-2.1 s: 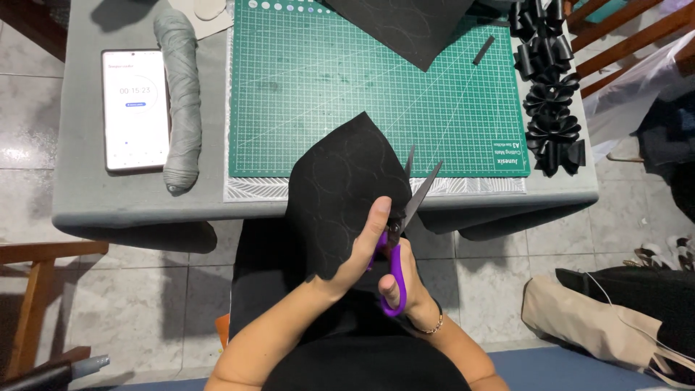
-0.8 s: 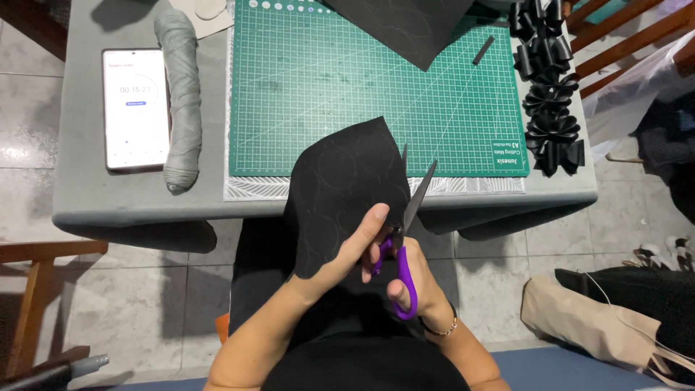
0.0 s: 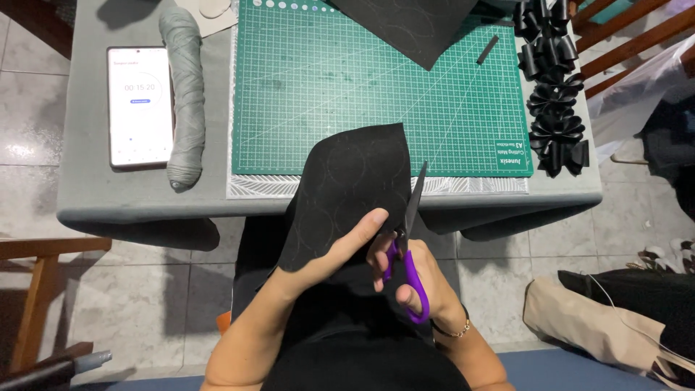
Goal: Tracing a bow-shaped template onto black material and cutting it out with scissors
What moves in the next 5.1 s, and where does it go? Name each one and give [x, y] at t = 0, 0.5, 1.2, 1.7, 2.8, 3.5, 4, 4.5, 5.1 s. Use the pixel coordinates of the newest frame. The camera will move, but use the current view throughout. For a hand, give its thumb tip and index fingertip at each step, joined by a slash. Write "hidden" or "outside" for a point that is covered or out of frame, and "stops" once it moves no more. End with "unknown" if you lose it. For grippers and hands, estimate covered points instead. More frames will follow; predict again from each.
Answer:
purple-handled scissors: [403, 236] [406, 240] [411, 243] [416, 219] [430, 203] [417, 198] [415, 198] [411, 191] [404, 189]
black material piece with traced outlines: [350, 195] [350, 199] [351, 198] [358, 173] [361, 151] [366, 166] [364, 165] [362, 160] [368, 167]
left hand: [399, 223]/[395, 234] [378, 222]/[365, 170] [379, 224]/[371, 164] [383, 205]/[383, 146] [401, 170]/[389, 140] [407, 172]/[387, 156] [407, 174]/[387, 152] [402, 171]/[380, 144] [360, 138]/[357, 89]
right hand: [404, 303]/[381, 273] [413, 300]/[389, 276] [420, 303]/[397, 281] [431, 288]/[409, 260] [436, 262]/[442, 241] [382, 236]/[385, 233] [385, 231]/[390, 237] [381, 221]/[388, 230] [373, 237]/[379, 237]

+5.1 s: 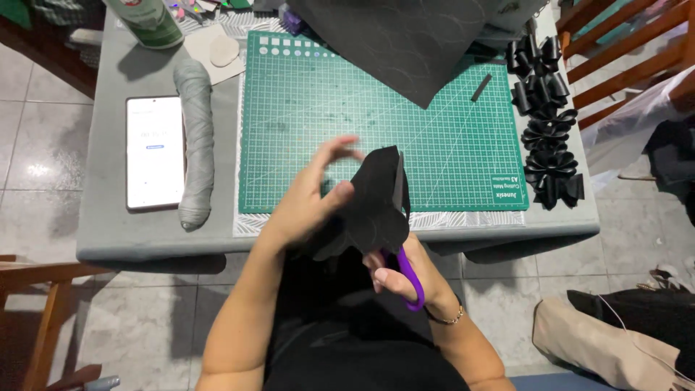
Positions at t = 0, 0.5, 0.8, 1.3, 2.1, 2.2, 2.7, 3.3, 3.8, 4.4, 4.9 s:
purple-handled scissors: [401, 230] [401, 228] [402, 217] [407, 223] [401, 218] [401, 218] [404, 219] [408, 223] [409, 230] [413, 236] [415, 237]
black material piece with traced outlines: [367, 209] [361, 221] [366, 226] [361, 225] [365, 228] [365, 228] [365, 230] [357, 234] [352, 241] [349, 245] [346, 248]
left hand: [357, 189]/[355, 138] [381, 190]/[365, 208] [386, 195]/[371, 214] [387, 191]/[366, 213] [386, 191]/[371, 210] [384, 191]/[370, 207] [386, 191]/[370, 211] [385, 201]/[371, 218] [385, 210]/[369, 225] [383, 214]/[373, 222] [378, 210]/[377, 220]
right hand: [371, 277]/[378, 276] [372, 270]/[378, 268] [368, 263]/[373, 238] [385, 264]/[382, 252] [374, 271]/[372, 230] [375, 272]/[376, 230] [373, 257]/[373, 245] [381, 273]/[392, 268] [391, 276]/[399, 269] [394, 281]/[410, 291] [402, 282]/[414, 278]

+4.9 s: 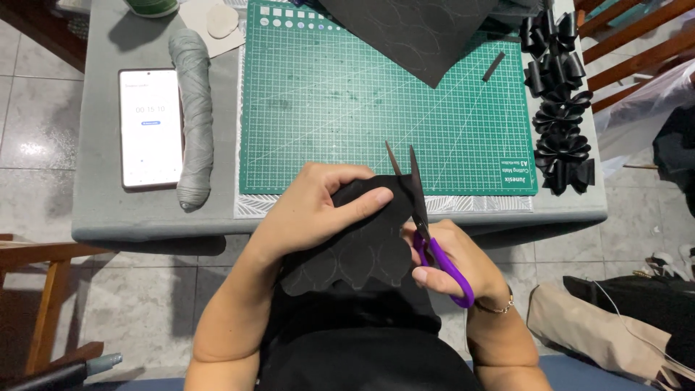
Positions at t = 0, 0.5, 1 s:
purple-handled scissors: [422, 225] [430, 229] [436, 230]
left hand: [387, 196]/[385, 206] [394, 203]/[390, 215] [402, 209]/[398, 217]
right hand: [409, 271]/[420, 267] [418, 277]/[433, 267] [429, 279]/[439, 265]

